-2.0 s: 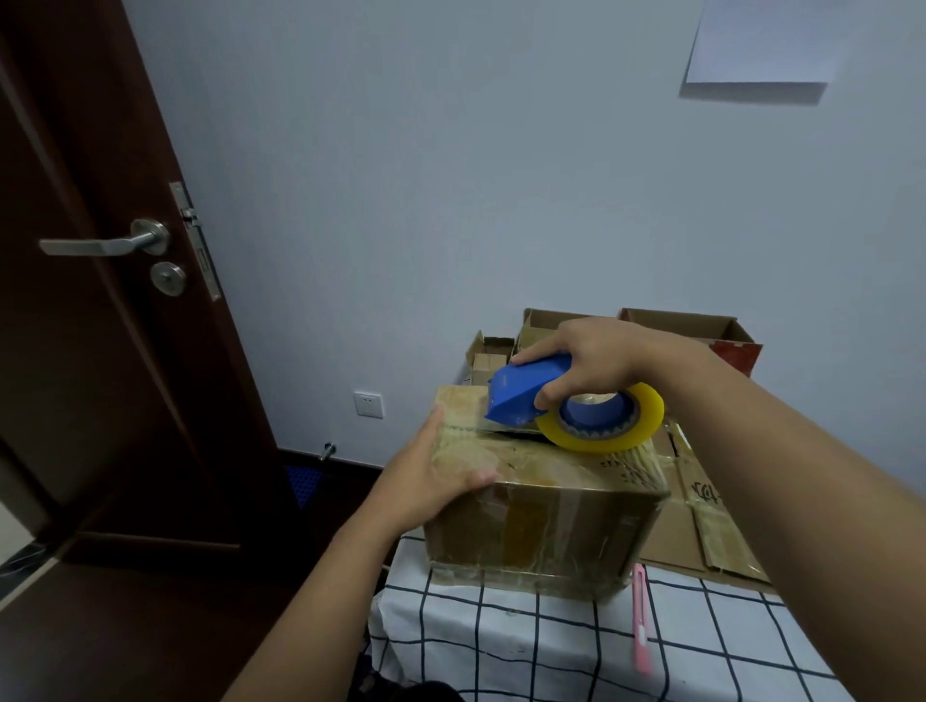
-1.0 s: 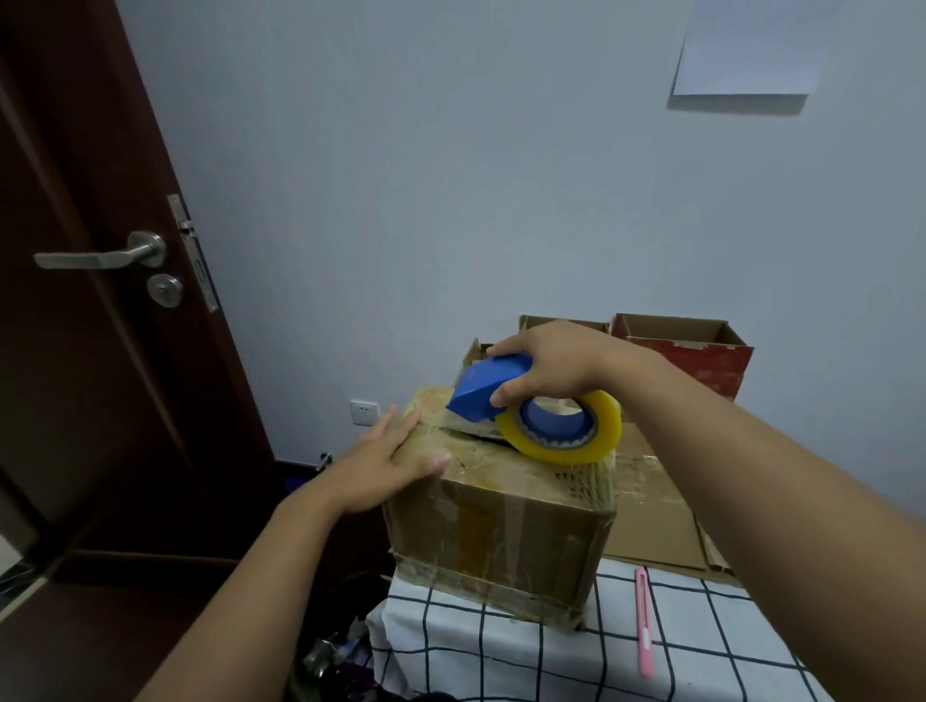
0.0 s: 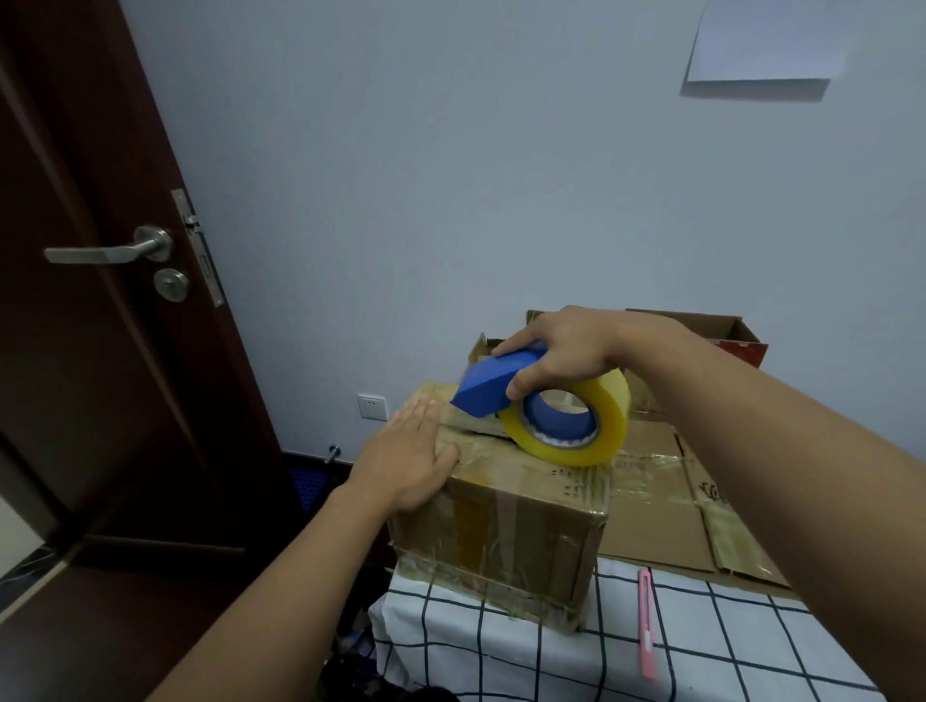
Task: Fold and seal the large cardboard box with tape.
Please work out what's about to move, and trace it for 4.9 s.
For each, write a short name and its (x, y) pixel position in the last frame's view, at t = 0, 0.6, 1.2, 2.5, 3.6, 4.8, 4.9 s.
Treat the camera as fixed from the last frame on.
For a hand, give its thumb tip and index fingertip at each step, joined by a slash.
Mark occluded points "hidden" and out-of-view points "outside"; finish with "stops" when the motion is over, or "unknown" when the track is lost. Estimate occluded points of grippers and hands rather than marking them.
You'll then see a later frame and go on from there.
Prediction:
blue tape dispenser with yellowish tape roll: (544, 405) (577, 414) (573, 416) (591, 416) (677, 474) (674, 481) (674, 482)
left hand: (451, 437)/(438, 394) (461, 440)/(452, 402) (491, 452)/(484, 431) (514, 454)/(501, 414) (510, 453)/(500, 416) (584, 492)/(572, 449) (589, 493)/(573, 453)
right hand: (502, 388)/(490, 352) (528, 392)/(515, 362) (524, 394)/(514, 362) (540, 394)/(529, 365) (636, 451)/(611, 403) (638, 463)/(614, 403) (641, 463)/(617, 402)

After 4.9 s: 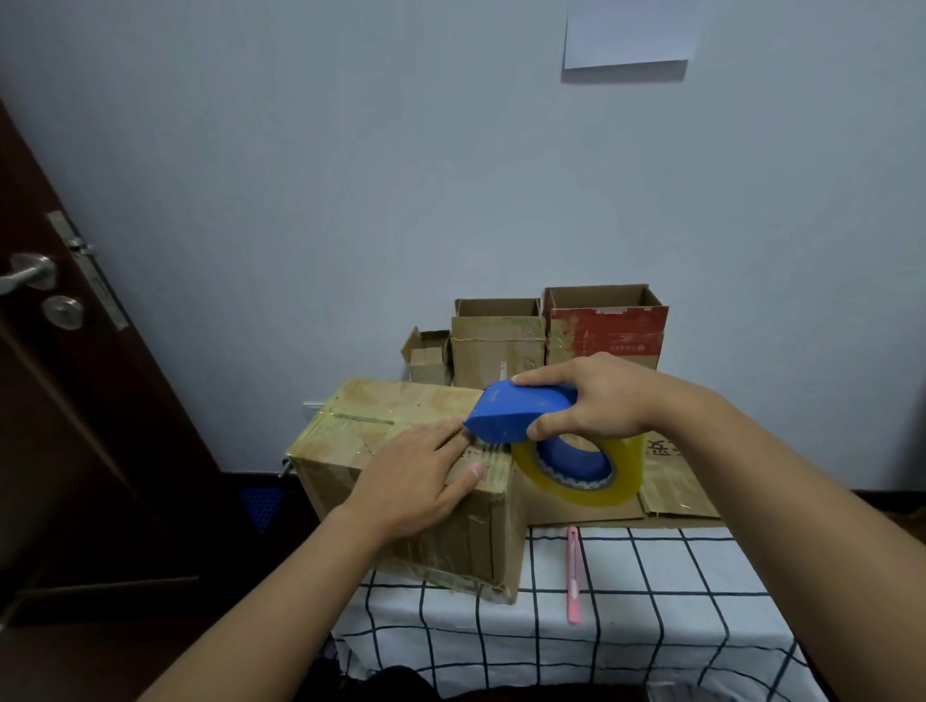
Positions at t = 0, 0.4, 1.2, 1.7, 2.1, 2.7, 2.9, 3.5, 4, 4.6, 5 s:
large brown cardboard box: (414, 485) (413, 482) (420, 477) (422, 464) (425, 466) (424, 466) (423, 464) (424, 468) (425, 464) (414, 422) (439, 451)
blue tape dispenser with yellowish tape roll: (557, 439) (556, 440) (599, 486) (553, 512) (579, 539) (578, 532) (580, 529) (597, 535) (582, 550) (584, 531) (577, 563)
left hand: (484, 460)/(478, 427) (513, 475)/(491, 419) (534, 503)/(512, 412) (485, 478)/(503, 417) (481, 476)/(505, 423) (487, 483)/(518, 442) (489, 482)/(516, 443) (502, 455)/(498, 425) (506, 445)/(491, 418) (446, 436)/(454, 380) (454, 469)/(466, 413)
right hand: (524, 426)/(507, 374) (531, 428)/(513, 374) (590, 487)/(572, 422) (548, 521)/(556, 449) (570, 548)/(579, 469) (546, 513)/(541, 451) (533, 494)/(527, 458) (578, 511)/(603, 460) (563, 534)/(596, 479) (570, 521)/(599, 460) (565, 559)/(583, 487)

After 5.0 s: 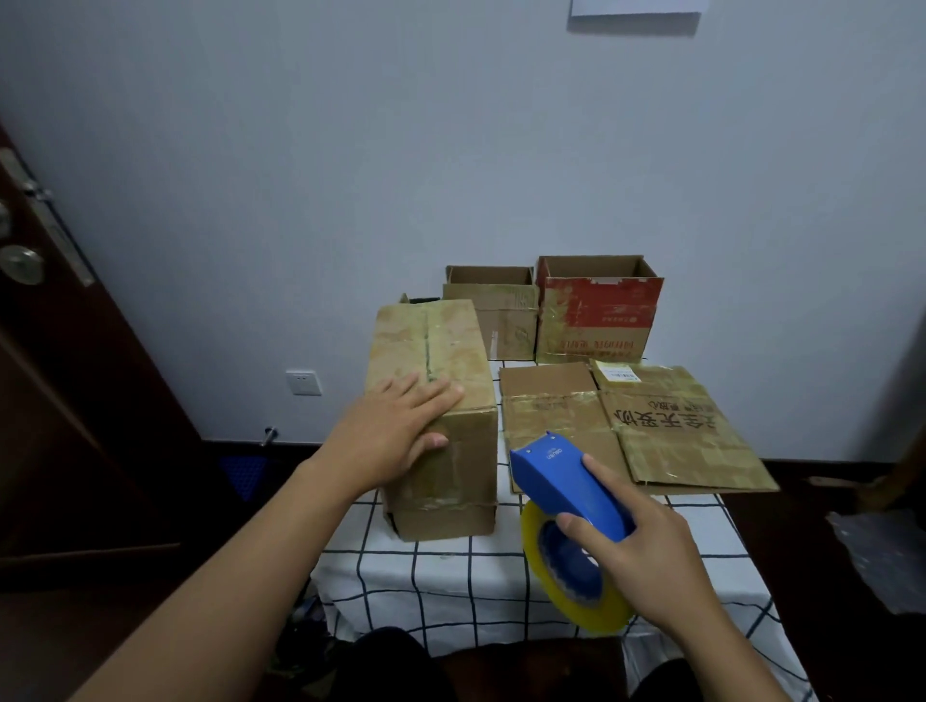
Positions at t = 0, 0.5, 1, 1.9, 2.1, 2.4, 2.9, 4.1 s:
blue tape dispenser with yellowish tape roll: (574, 527) (547, 539) (541, 506) (516, 488) (515, 483) (558, 459) (542, 405) (548, 410)
left hand: (450, 435)/(463, 378) (451, 439)/(448, 371) (434, 422)/(454, 415) (441, 404)/(456, 431) (433, 421)/(442, 437) (356, 396)/(365, 410) (343, 404)/(357, 418) (349, 410)/(351, 426)
right hand: (563, 523)/(581, 453) (545, 556)/(555, 466) (559, 520)/(563, 433) (541, 505)/(535, 413) (525, 506)/(518, 413) (560, 470)/(535, 389) (533, 407)/(495, 344) (538, 413)/(501, 360)

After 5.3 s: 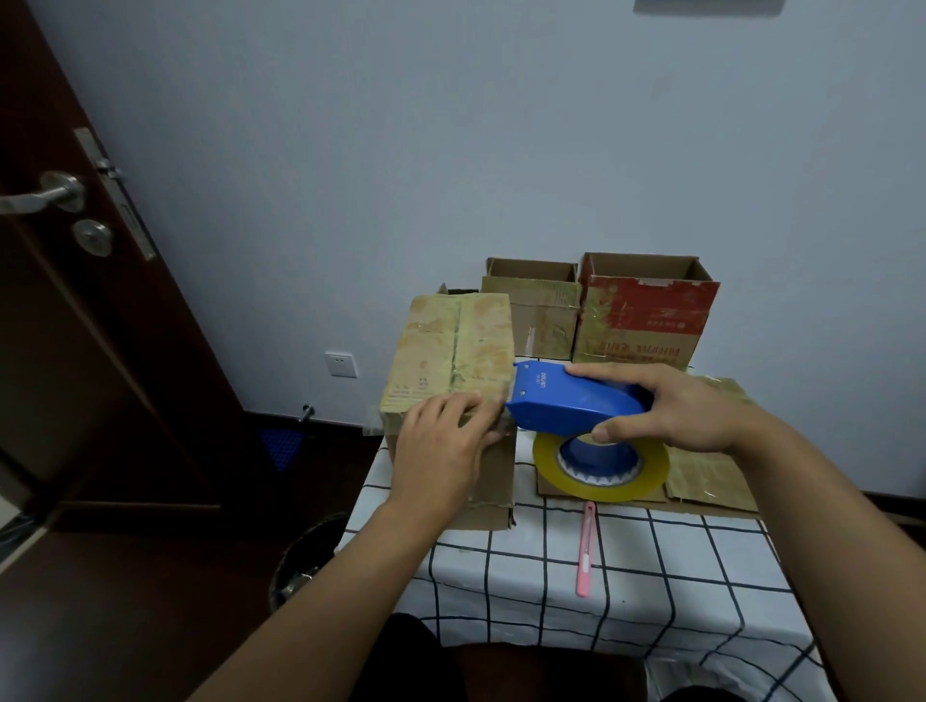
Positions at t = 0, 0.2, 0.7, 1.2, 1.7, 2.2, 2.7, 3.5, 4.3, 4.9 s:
blue tape dispenser with yellowish tape roll: (586, 428) (603, 431) (631, 432) (628, 434) (627, 461) (605, 481) (606, 506) (596, 490) (521, 303) (491, 315)
left hand: (494, 434)/(489, 401) (498, 432)/(494, 401) (482, 433)/(505, 391) (499, 442)/(519, 396) (500, 428)/(518, 397) (505, 432)/(535, 392) (535, 442)/(514, 409) (533, 439)/(506, 406) (469, 444)/(460, 394) (412, 418)/(402, 404)
right hand: (589, 432)/(562, 369) (608, 434)/(579, 372) (635, 445)/(599, 378) (598, 429)/(553, 389) (596, 467)/(568, 418) (590, 468)/(613, 409) (595, 497)/(641, 449) (585, 483)/(632, 433) (512, 299)/(557, 238) (485, 309)/(518, 250)

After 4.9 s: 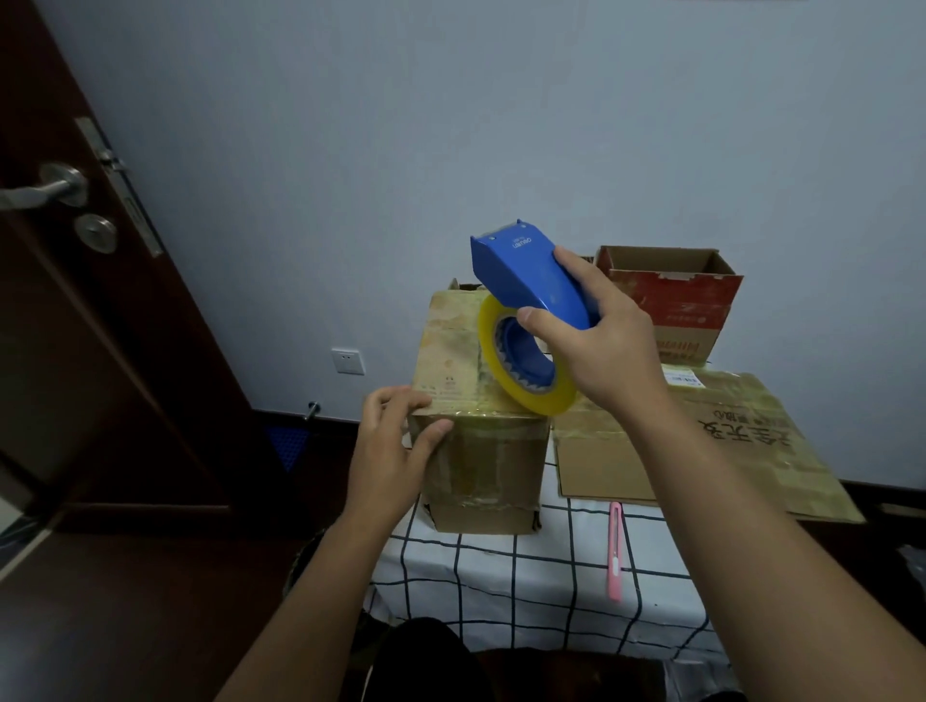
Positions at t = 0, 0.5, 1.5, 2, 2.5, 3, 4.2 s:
blue tape dispenser with yellowish tape roll: (531, 314) (535, 314) (532, 315) (532, 314) (535, 316) (659, 310) (674, 467)
left hand: (441, 422)/(429, 406) (412, 416)/(414, 393) (448, 434)/(394, 409) (514, 425)/(470, 408) (548, 426)/(481, 413) (563, 431)/(505, 413) (556, 425)/(498, 397)
right hand: (526, 308)/(558, 245) (529, 306)/(561, 243) (526, 307)/(561, 245) (528, 310)/(561, 247) (530, 312)/(565, 248) (654, 309)/(719, 249) (663, 463)/(722, 411)

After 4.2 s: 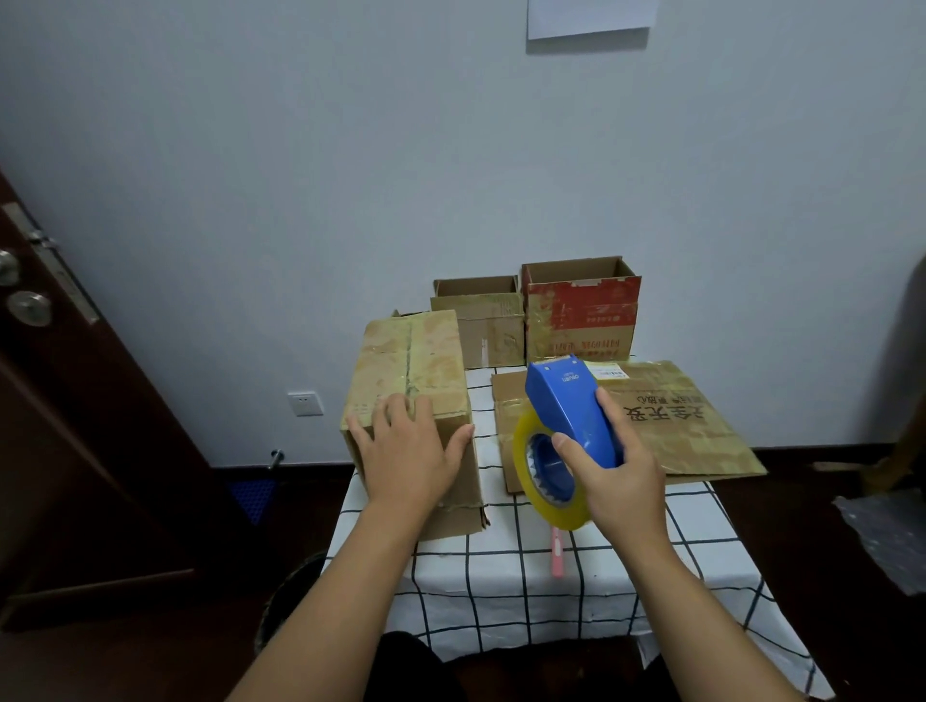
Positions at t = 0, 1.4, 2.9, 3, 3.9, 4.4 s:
large brown cardboard box: (414, 420) (431, 437) (432, 428) (429, 430) (410, 428) (410, 428)
blue tape dispenser with yellowish tape roll: (566, 440) (610, 441) (577, 501) (572, 505) (505, 533) (452, 500)
left hand: (471, 422)/(423, 406) (523, 408)/(486, 362) (413, 438)/(415, 406) (410, 439)/(412, 406) (447, 481)/(462, 491) (398, 496)/(407, 493)
right hand: (555, 438)/(598, 387) (603, 439)/(650, 391) (572, 510)/(608, 444) (572, 517)/(608, 446) (537, 550)/(523, 460) (464, 539)/(448, 441)

